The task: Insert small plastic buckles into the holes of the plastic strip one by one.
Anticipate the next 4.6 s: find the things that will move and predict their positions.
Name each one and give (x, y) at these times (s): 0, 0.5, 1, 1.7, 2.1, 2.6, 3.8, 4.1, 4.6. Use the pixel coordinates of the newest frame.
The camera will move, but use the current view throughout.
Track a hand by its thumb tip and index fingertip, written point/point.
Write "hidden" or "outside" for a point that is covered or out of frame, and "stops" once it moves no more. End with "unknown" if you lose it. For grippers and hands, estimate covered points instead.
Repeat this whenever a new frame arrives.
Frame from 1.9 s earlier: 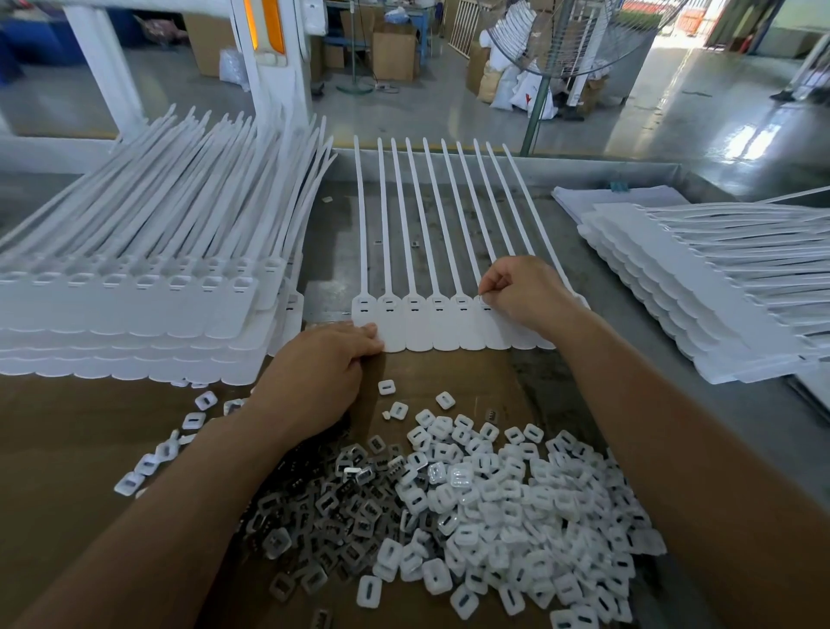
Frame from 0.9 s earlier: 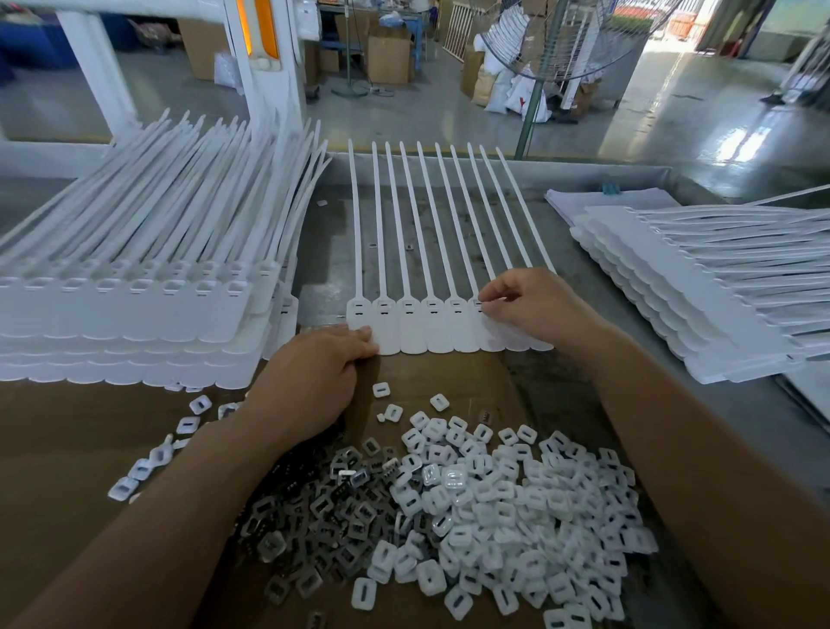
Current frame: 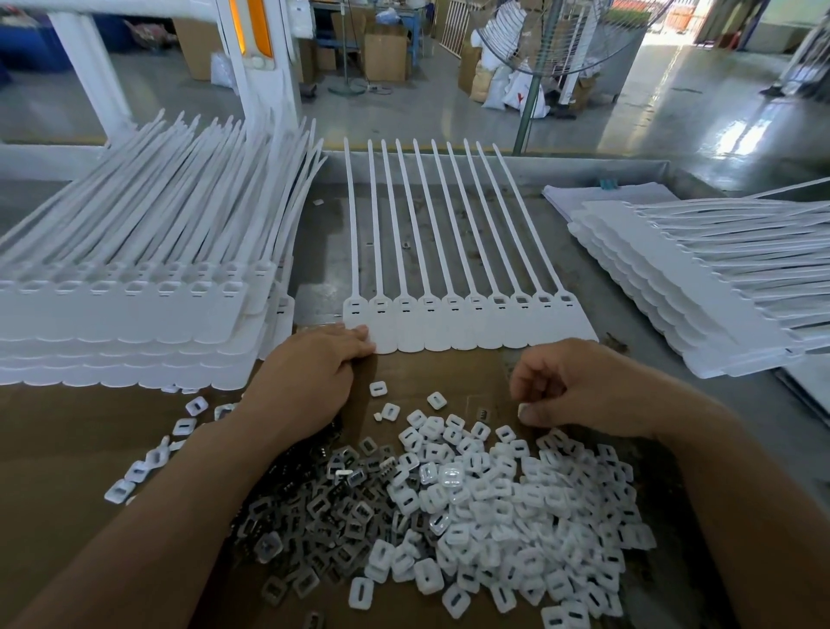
small white plastic buckle: (523, 410) (524, 344) (507, 292) (495, 297) stops
small white plastic buckle: hidden hidden hidden hidden hidden hidden (512, 337) (529, 291) (529, 290)
right hand: (507, 414)/(509, 407) (515, 347)/(515, 346) (506, 285)/(502, 286) (499, 296)/(494, 296) (500, 299)/(494, 290) (494, 299)/(489, 292) (509, 339)/(502, 338) (526, 285)/(522, 287) (536, 297)/(524, 286)

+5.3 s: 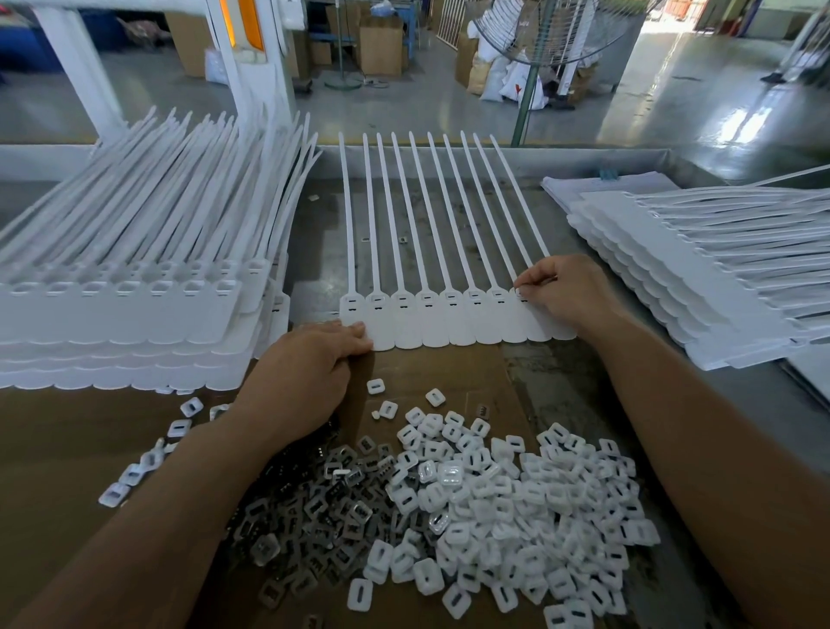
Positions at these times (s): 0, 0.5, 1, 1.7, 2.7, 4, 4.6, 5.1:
small white plastic buckle: (480, 427) (480, 427) (480, 427) (478, 426) (567, 293) (541, 289) stops
right hand: (516, 289)/(509, 287) (517, 293)/(514, 281) (519, 283)/(510, 280) (468, 437)/(464, 427) (558, 301)/(557, 285) (541, 288)/(533, 277) (539, 291)/(538, 280) (532, 293)/(532, 278)

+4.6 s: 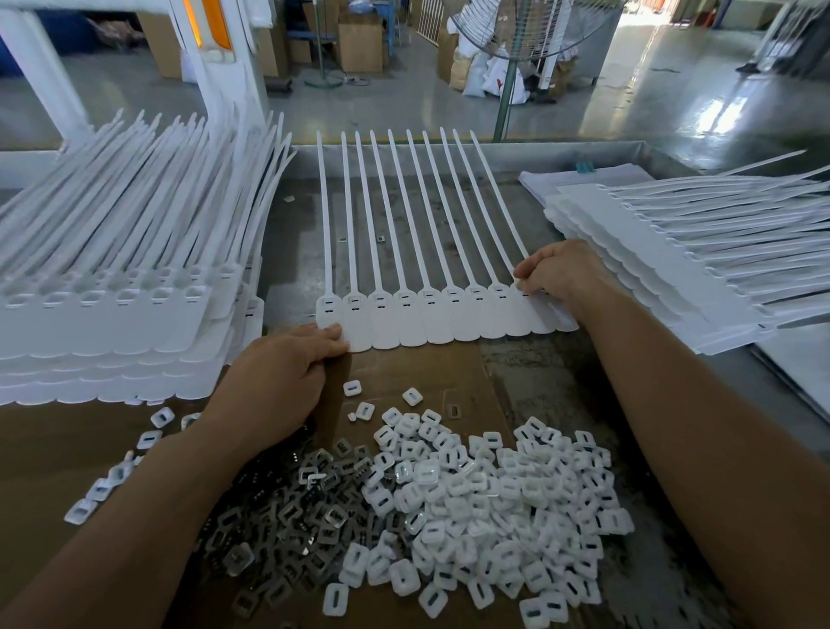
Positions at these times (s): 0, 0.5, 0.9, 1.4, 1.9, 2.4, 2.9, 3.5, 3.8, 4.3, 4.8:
small white plastic buckle: (432, 416) (432, 416) (432, 416) (432, 412) (529, 296) (555, 286) (546, 283) (544, 285) (544, 284) (547, 284) (541, 272)
right hand: (516, 287)/(514, 276) (508, 289)/(508, 273) (435, 404)/(413, 394) (422, 413)/(428, 408) (519, 308)/(521, 288) (556, 281)/(548, 273) (546, 276)/(544, 276) (546, 283)/(541, 280) (541, 284)/(539, 279) (547, 281)/(542, 270) (551, 336)/(549, 293)

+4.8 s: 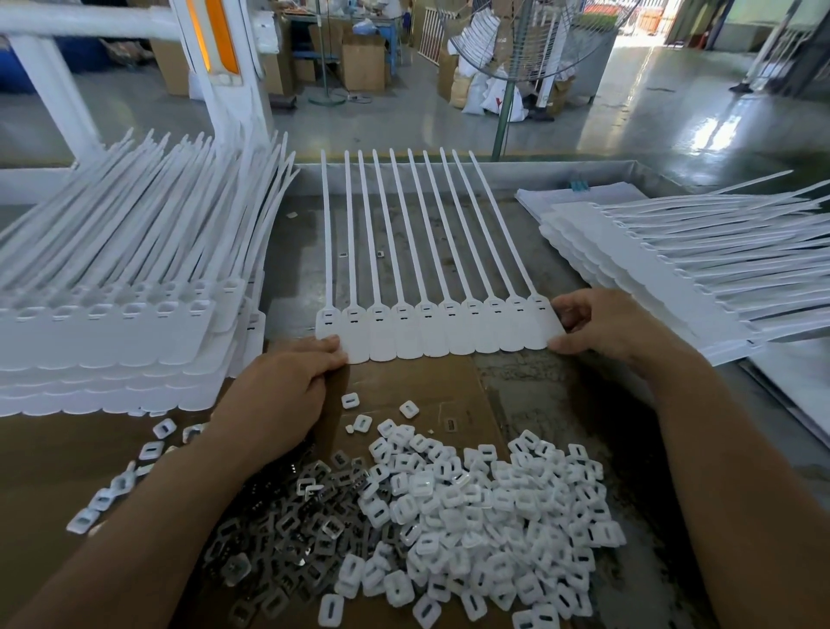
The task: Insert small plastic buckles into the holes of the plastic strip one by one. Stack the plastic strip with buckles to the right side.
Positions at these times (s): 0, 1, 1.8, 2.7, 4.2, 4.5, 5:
white plastic strip of ten seals: (437, 307) (429, 296) (422, 289) stops
white plastic strip of ten seals: (84, 315) (84, 315) (84, 315) (43, 241) (414, 282) (420, 286) (424, 308)
left hand: (320, 355)/(353, 332) (303, 338)/(322, 317) (210, 337)/(237, 315) (159, 278)/(151, 257) (287, 330)/(293, 280) (296, 328)/(304, 290) (300, 345)/(318, 314)
right hand: (546, 351)/(544, 308) (437, 341)/(428, 319) (438, 341)/(431, 319) (445, 340)/(435, 324) (539, 269)/(530, 264) (543, 275)/(536, 274) (527, 296)/(537, 281)

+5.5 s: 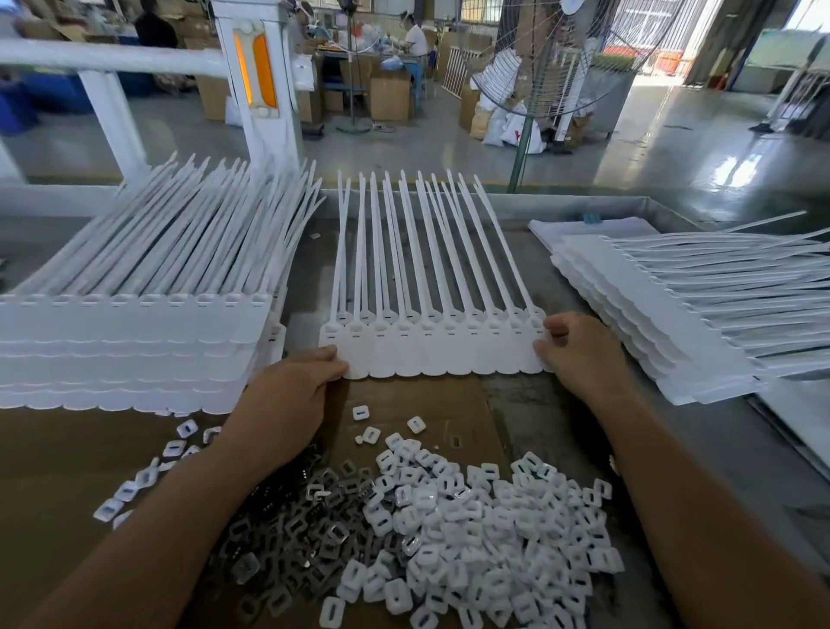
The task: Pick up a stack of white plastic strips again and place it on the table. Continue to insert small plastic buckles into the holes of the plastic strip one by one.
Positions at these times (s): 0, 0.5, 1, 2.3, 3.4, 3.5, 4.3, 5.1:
white plastic strip of ten seals: (436, 335) (433, 338) (401, 334) stops
small dark metallic buckle: hidden hidden hidden (356, 449) (331, 329) stops
left hand: (320, 364)/(349, 346) (319, 381)/(363, 347) (315, 381)/(360, 344) (327, 379)/(365, 341) (335, 377)/(368, 354) (336, 378)/(368, 355) (321, 376)/(363, 348) (314, 377)/(356, 346)
right hand: (539, 338)/(545, 328) (428, 364)/(423, 367) (380, 408)/(375, 401) (355, 438)/(342, 440) (341, 322)/(340, 339) (337, 320)/(334, 329) (340, 311)/(327, 314) (359, 472)/(350, 463)

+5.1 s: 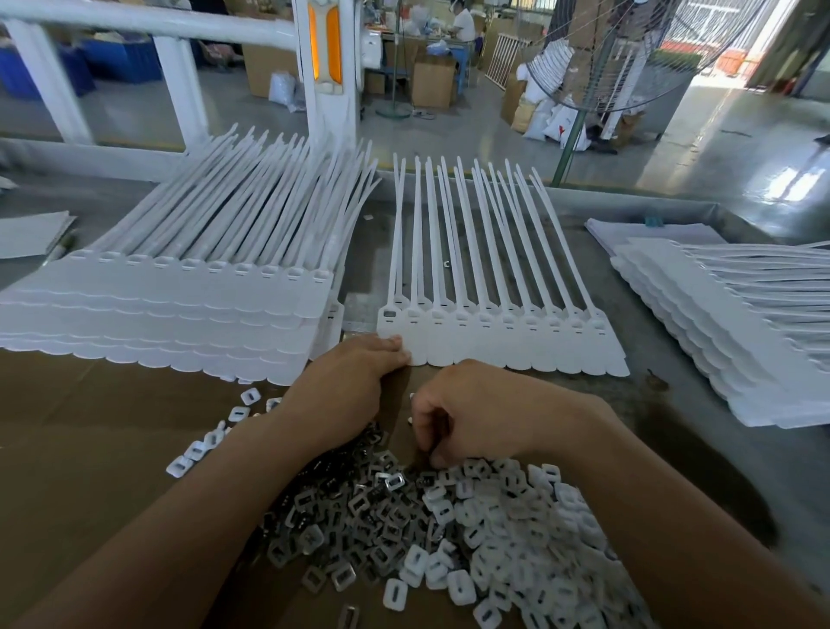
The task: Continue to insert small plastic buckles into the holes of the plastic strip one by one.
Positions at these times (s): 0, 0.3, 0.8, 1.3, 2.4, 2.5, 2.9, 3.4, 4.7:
small dark metallic buckle: (427, 458) (420, 422) (425, 323) (414, 312) stops
small dark metallic buckle: hidden hidden hidden hidden hidden hidden hidden (390, 408) (438, 313)
left hand: (373, 358)/(415, 331) (379, 358)/(419, 333) (382, 360)/(423, 331) (381, 358)/(423, 330) (381, 361)/(422, 330) (382, 360)/(423, 330) (389, 362)/(429, 351) (380, 364)/(418, 348) (372, 361)/(420, 329)
right hand: (420, 458)/(413, 448) (412, 428)/(406, 421) (423, 321)/(419, 325) (425, 303)/(423, 318) (423, 302)/(420, 310) (423, 301)/(419, 311) (399, 377)/(392, 378) (383, 399)/(384, 374) (443, 301)/(430, 305)

